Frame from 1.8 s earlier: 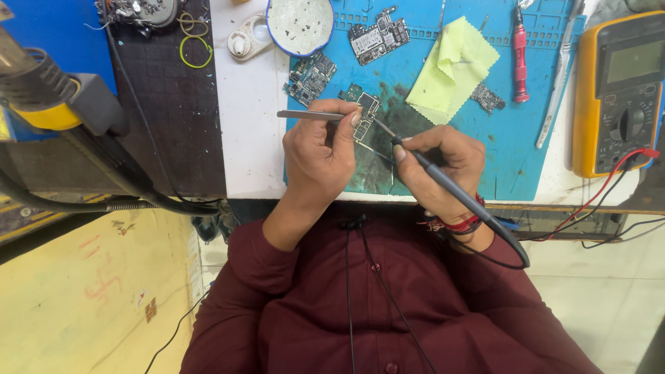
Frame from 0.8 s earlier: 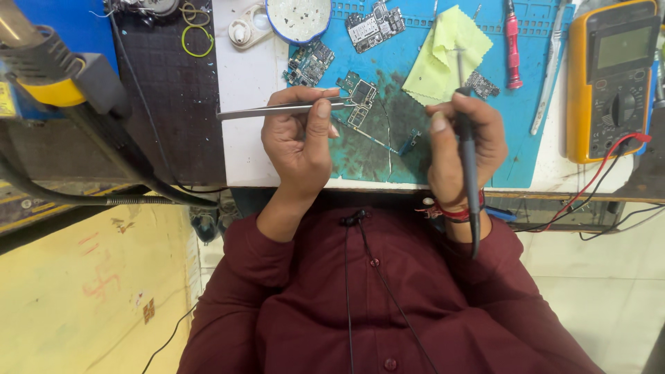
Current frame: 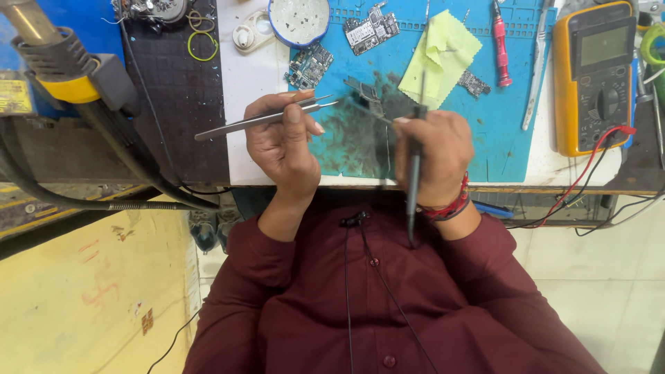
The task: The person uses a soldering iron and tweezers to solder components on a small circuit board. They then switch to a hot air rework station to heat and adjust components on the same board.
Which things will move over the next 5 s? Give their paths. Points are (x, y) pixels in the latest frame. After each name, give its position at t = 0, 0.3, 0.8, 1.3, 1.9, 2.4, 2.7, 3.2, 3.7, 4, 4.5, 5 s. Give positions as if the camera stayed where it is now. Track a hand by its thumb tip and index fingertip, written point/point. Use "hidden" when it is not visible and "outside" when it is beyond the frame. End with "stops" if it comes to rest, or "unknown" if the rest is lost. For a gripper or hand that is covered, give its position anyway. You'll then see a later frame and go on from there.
metal tweezers: (268, 118) (268, 119) (314, 115) (334, 130) (333, 132) (333, 131) (330, 129) (325, 123) (267, 73) (263, 28) (264, 29) (253, 55)
grey soldering iron: (416, 156) (440, 142) (447, 141) (439, 168) (440, 168) (444, 161) (419, 147) (429, 145) (422, 142) (422, 141) (420, 142) (437, 135)
left hand: (294, 110)/(286, 99) (295, 108)/(290, 103) (350, 113)/(348, 104) (365, 122)/(358, 115) (366, 124)/(359, 119) (366, 123)/(359, 118) (363, 121)/(358, 114) (358, 115)/(355, 110) (312, 55)/(304, 39) (298, 11)/outside (302, 12)/(295, 1) (300, 40)/(294, 38)
right hand: (402, 124)/(403, 120) (417, 109)/(426, 101) (432, 125)/(458, 93) (405, 144)/(412, 138) (405, 145)/(413, 138) (412, 134)/(421, 124) (398, 126)/(407, 107) (411, 112)/(424, 104) (393, 120)/(412, 107) (390, 123)/(410, 107) (390, 125)/(407, 109) (416, 124)/(442, 93)

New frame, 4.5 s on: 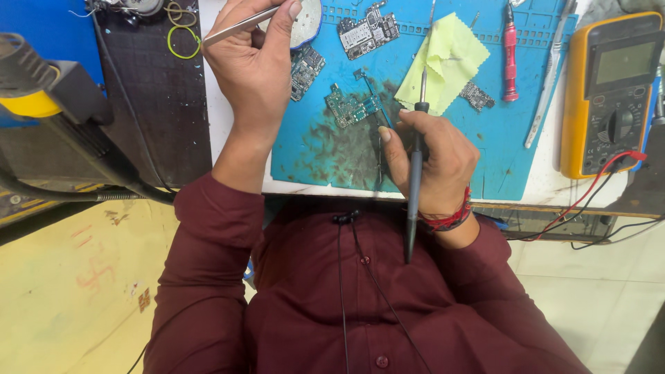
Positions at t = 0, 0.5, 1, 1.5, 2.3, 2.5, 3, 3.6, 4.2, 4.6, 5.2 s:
metal tweezers: (253, 21) (240, 50) (303, 128) (315, 131) stops
grey soldering iron: (417, 151) (434, 146) (443, 165) (429, 172) (428, 172) stops
left hand: (295, 3)/outside (291, 36)/(285, 32) (341, 121)/(338, 115) (348, 119)/(344, 109) stops
right hand: (386, 130)/(405, 115) (412, 134)/(443, 101) (402, 132)/(413, 119) (386, 139)/(397, 130) (381, 140)/(392, 129) stops

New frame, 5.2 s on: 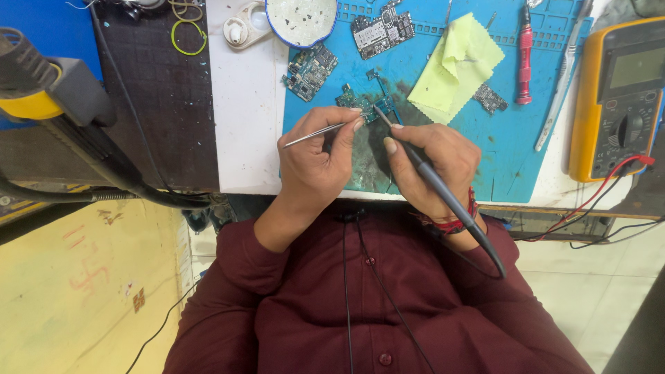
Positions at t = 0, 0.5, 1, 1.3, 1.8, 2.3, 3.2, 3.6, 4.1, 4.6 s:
grey soldering iron: (433, 178) (432, 179) (431, 179) (434, 178) (442, 188) (434, 191) (431, 190) (426, 190) stops
right hand: (390, 141)/(399, 131) (388, 142)/(397, 134) (389, 142)/(398, 134) (391, 141)/(400, 133) (400, 149)/(412, 148) (392, 152)/(406, 148) (390, 152)/(403, 149) (385, 154)/(396, 147) (384, 155)/(395, 151) (388, 151)/(397, 144)

